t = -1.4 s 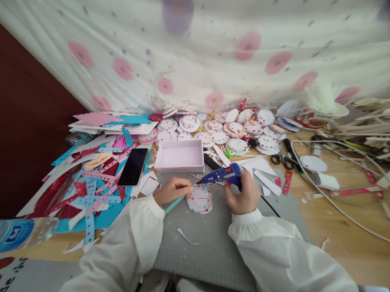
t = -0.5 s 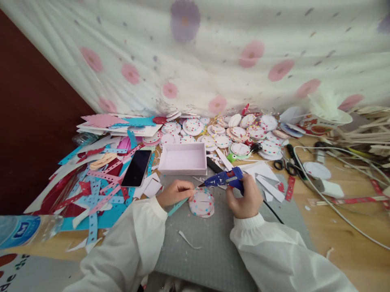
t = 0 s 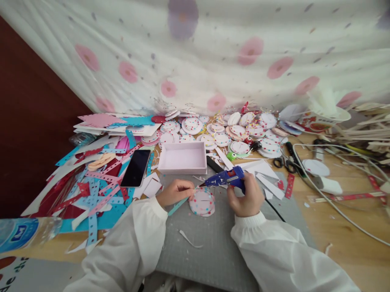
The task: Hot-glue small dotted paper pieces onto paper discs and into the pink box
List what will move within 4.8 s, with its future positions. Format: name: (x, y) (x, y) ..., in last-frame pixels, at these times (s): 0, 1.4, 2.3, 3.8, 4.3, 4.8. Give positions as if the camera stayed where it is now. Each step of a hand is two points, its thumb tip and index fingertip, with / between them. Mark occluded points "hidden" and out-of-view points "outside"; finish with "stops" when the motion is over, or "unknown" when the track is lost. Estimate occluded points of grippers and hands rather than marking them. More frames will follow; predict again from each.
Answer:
blue hot glue gun: (229, 177) (254, 172) stops
teal tweezers: (179, 204) (215, 209) (227, 179) (228, 186) (226, 191) (238, 181)
left hand: (198, 192)/(190, 202) (217, 180)/(209, 194) (201, 194)/(199, 195) stops
right hand: (233, 185)/(235, 176) (216, 200)/(206, 198) (221, 182)/(222, 183) (219, 189)/(220, 189) (218, 193)/(216, 192) (229, 183)/(229, 183)

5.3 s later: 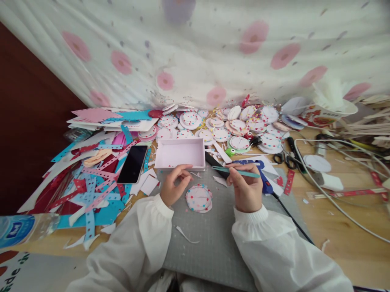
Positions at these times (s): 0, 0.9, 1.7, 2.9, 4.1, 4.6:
teal tweezers: (236, 172) (226, 178) (227, 175) (219, 177) (206, 170) (186, 169)
shallow pink box: (180, 154) (188, 161) stops
left hand: (189, 176)/(192, 166) (197, 190)/(201, 183) (199, 191)/(202, 182) (197, 191)/(201, 181) (197, 192)/(202, 183) (197, 192)/(199, 185)
right hand: (231, 169)/(239, 170) (218, 173)/(218, 175) (221, 176)/(221, 172) (212, 180)/(214, 174) (206, 170)/(200, 170) (194, 169)/(188, 169)

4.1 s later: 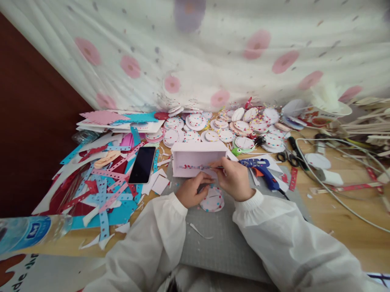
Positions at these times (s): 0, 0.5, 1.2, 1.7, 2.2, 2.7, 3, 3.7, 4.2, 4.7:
teal tweezers: (218, 168) (197, 167) (201, 168) (196, 167) (233, 166) (234, 170) (232, 173) stops
left hand: (208, 189)/(213, 181) (208, 190)/(210, 183) (207, 189)/(211, 182) (208, 189)/(211, 181) (208, 189)/(213, 180) (207, 185)/(208, 165) (204, 176)/(206, 174) (205, 175)/(205, 176) (205, 175)/(204, 176) (207, 177)/(206, 178)
right hand: (217, 168)/(212, 168) (205, 167)/(199, 168) (209, 165)/(203, 167) (207, 167)/(201, 168) (230, 165)/(237, 164) (236, 170)/(242, 172) (231, 172)/(237, 173) (228, 174)/(234, 174) stops

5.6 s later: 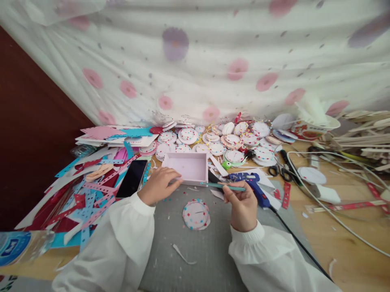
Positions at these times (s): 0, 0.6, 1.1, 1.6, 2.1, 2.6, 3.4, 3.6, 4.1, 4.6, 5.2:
blue hot glue gun: (249, 179) (249, 179) (249, 179) (247, 180) (266, 173) (224, 174) stops
teal tweezers: (224, 187) (200, 195) (179, 202) (179, 191) (178, 196) (180, 195) (180, 196) stops
shallow pink box: (185, 168) (176, 165) stops
left hand: (182, 181)/(182, 178) (189, 188)/(192, 191) (184, 190)/(187, 200) (182, 183)/(187, 188) (185, 187)/(188, 194) (185, 192)/(188, 199) (185, 194)/(181, 205) stops
right hand: (224, 186)/(231, 188) (224, 203)/(227, 210) (235, 205)/(232, 193) (245, 193)/(260, 190) (252, 184)/(270, 182) (217, 188)/(231, 178) (217, 188)/(227, 178) (218, 187)/(227, 179) (220, 189)/(228, 180) stops

